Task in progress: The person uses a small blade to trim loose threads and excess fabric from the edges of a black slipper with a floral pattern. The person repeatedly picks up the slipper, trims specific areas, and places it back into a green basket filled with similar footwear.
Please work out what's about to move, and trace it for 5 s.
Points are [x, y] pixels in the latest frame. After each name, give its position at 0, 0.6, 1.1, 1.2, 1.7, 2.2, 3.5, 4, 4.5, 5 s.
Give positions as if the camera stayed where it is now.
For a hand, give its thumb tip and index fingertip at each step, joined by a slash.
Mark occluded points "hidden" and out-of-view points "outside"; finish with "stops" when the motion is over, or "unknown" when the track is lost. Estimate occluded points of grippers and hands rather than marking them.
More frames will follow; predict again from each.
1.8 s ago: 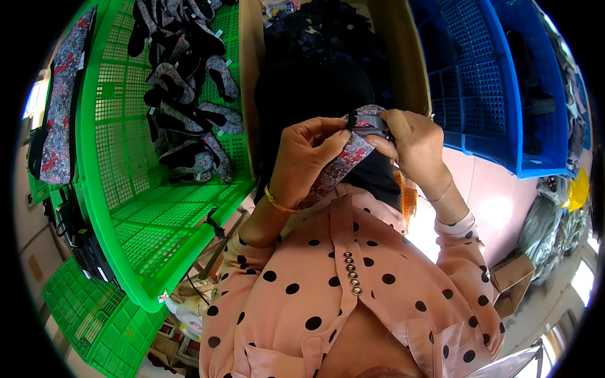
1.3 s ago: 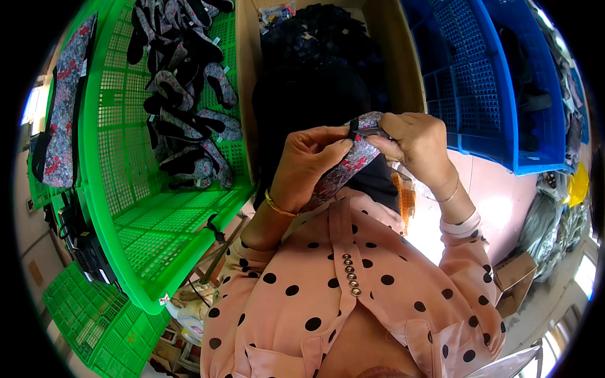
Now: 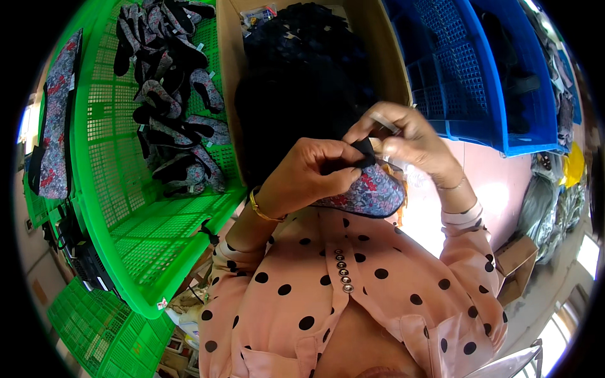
small metal thread snips: [386, 124] [354, 166] [349, 148] [346, 133] [348, 131] [352, 95] [351, 118] [352, 84] [353, 170] [369, 170]
black floral slipper: [364, 189] [335, 197] [328, 168] [321, 154] [323, 146] [323, 138] [327, 140] [325, 136] [287, 136] [314, 176]
left hand: [355, 176]/[365, 168] [330, 239]/[339, 185] [322, 190]/[328, 169] [313, 162]/[313, 146] [302, 135]/[302, 124] [294, 128]/[299, 119] [331, 112]/[328, 107] [312, 133]/[301, 104] [257, 115]/[258, 104] [284, 180]/[297, 183]
right hand: [381, 147]/[362, 135] [338, 194]/[332, 183] [339, 193]/[330, 169] [330, 164]/[334, 146] [357, 130]/[353, 118] [335, 104]/[342, 101] [349, 125]/[372, 122] [334, 100]/[335, 96] [340, 181]/[338, 134] [356, 182]/[351, 163]

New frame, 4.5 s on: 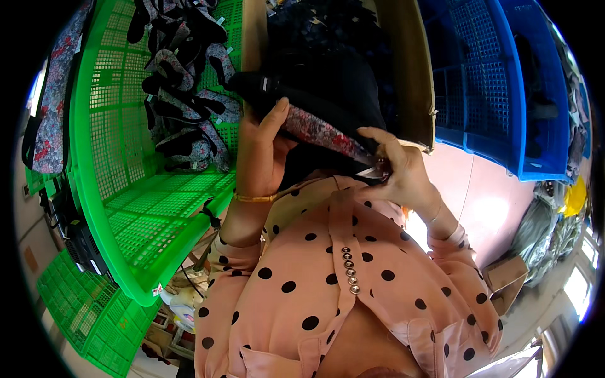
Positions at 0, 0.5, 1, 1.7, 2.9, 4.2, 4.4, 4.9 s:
small metal thread snips: [374, 171] [388, 172] [392, 185] [392, 172] [379, 89] [379, 88] [377, 87] [323, 142]
black floral slipper: [312, 126] [332, 171] [354, 189] [357, 177] hidden hidden hidden hidden
black floral slipper: hidden hidden hidden hidden hidden [250, 168] [261, 175] [268, 163]
left hand: [283, 99]/[284, 88] [302, 172]/[315, 177] [360, 178]/[361, 171] [347, 176]/[348, 158] [265, 208]/[255, 197] [253, 171]/[256, 171] [257, 182]/[260, 180] [269, 169]/[259, 164]
right hand: [359, 180]/[364, 132] [372, 183]/[371, 162] [379, 195]/[378, 175] [374, 178]/[375, 162] [384, 93]/[369, 99] [368, 96]/[370, 102] [366, 95]/[367, 100] [304, 152]/[296, 121]

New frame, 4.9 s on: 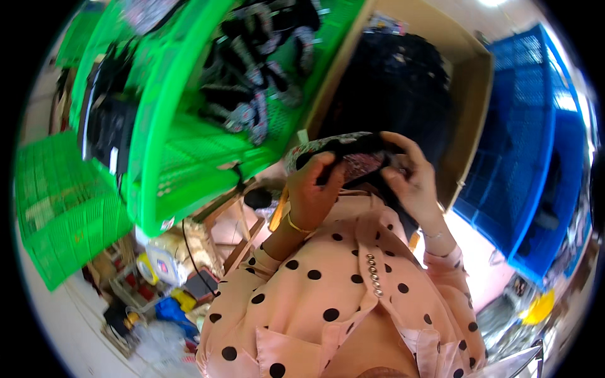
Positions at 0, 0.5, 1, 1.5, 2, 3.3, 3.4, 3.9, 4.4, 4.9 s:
small metal thread snips: [398, 166] [463, 180] [442, 194] [429, 177] [424, 177] [428, 187] [443, 197] [439, 220] [409, 221] [412, 157]
black floral slipper: [342, 159] [429, 174] [396, 176] [399, 176] [398, 177] [411, 193] [413, 195] [419, 237] [388, 228] [398, 163]
left hand: [338, 164]/[330, 156] [425, 176]/[429, 173] [439, 173]/[436, 166] [446, 169]/[443, 167] [448, 166]/[445, 161] [416, 183]/[419, 177] [415, 187]/[418, 181] [409, 218]/[422, 217] [381, 266]/[390, 237] [398, 153]/[399, 147]
right hand: [379, 166]/[385, 139] [451, 177]/[452, 176] [445, 199]/[434, 200] [429, 180]/[423, 187] [424, 177]/[418, 189] [425, 191]/[436, 195] [438, 195]/[440, 199] [428, 236]/[419, 215] [393, 251]/[395, 221] [408, 167]/[420, 161]

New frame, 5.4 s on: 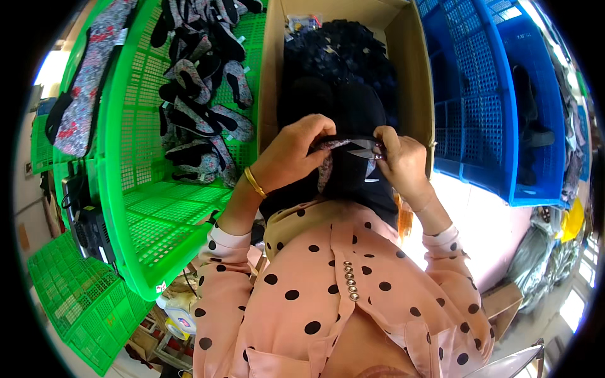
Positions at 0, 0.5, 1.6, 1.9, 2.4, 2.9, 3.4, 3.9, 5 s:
small metal thread snips: [368, 150] [390, 145] [370, 145] [385, 138] [379, 191] [392, 202] [389, 202] [379, 186] [391, 182]
black floral slipper: [344, 163] [340, 167] [343, 168] [347, 175] [327, 166] [351, 199] [357, 202] [354, 197] [348, 185]
left hand: [325, 151]/[332, 134] [319, 142]/[326, 131] [349, 140]/[350, 130] [339, 156]/[336, 142] [291, 135]/[301, 130] [336, 197]/[330, 197] [369, 186]/[365, 183] [363, 167]/[351, 172] [337, 196]/[323, 191]
right hand: [377, 151]/[380, 136] [395, 149]/[387, 150] [372, 150]/[378, 156] [388, 145]/[380, 155] [369, 200]/[381, 170] [375, 209]/[378, 195] [375, 208]/[379, 192] [376, 195]/[393, 191] [374, 185]/[378, 186]

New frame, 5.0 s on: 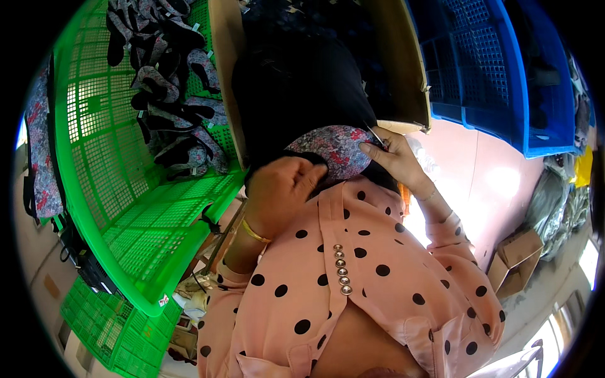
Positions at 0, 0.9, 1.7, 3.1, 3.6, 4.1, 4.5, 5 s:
small metal thread snips: [379, 139] [336, 120] [332, 118] [360, 115] [354, 156] [387, 192] [382, 154] [340, 72]
black floral slipper: [328, 152] [276, 119] [266, 119] [274, 121] [288, 135] [367, 208] [358, 185] [328, 90]
left hand: [316, 169]/[300, 166] [243, 127]/[260, 103] [230, 124]/[248, 98] [305, 156]/[284, 132] [342, 177]/[314, 153] [361, 233]/[361, 211] [348, 192]/[349, 171] [310, 81]/[307, 69]
right hand: [360, 147]/[366, 146] [314, 127]/[321, 106] [323, 125]/[324, 114] [333, 136]/[342, 123] [354, 164]/[353, 143] [376, 231]/[373, 198] [365, 184]/[358, 175] [327, 93]/[337, 80]

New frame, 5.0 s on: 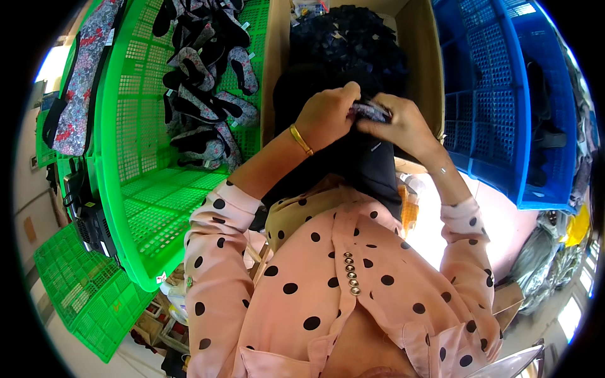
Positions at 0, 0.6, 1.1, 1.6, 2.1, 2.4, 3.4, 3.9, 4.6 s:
small metal thread snips: [380, 109] [389, 122] [378, 96] [499, 102] [419, 64] [375, 91] [436, 129] [392, 142] [415, 126]
black floral slipper: [367, 121] [363, 139] [349, 114] hidden hidden hidden hidden hidden hidden
black floral slipper: [242, 70] [242, 70] [242, 70] [245, 71] [252, 76] [274, 86] [328, 156] [332, 152] [342, 147]
left hand: [352, 109]/[354, 98] [344, 131]/[357, 111] [339, 86]/[336, 72] [256, 98]/[248, 88] [251, 88]/[248, 84] [268, 94]/[258, 88] [390, 142]/[384, 132] [397, 127]/[385, 126] [389, 73]/[384, 67]
right hand: [366, 124]/[376, 115] [370, 135]/[383, 125] [383, 100]/[392, 99] [515, 97]/[497, 92] [413, 65]/[403, 72] [354, 96]/[354, 80] [428, 135]/[420, 137] [393, 148]/[393, 158] [427, 128]/[404, 145]

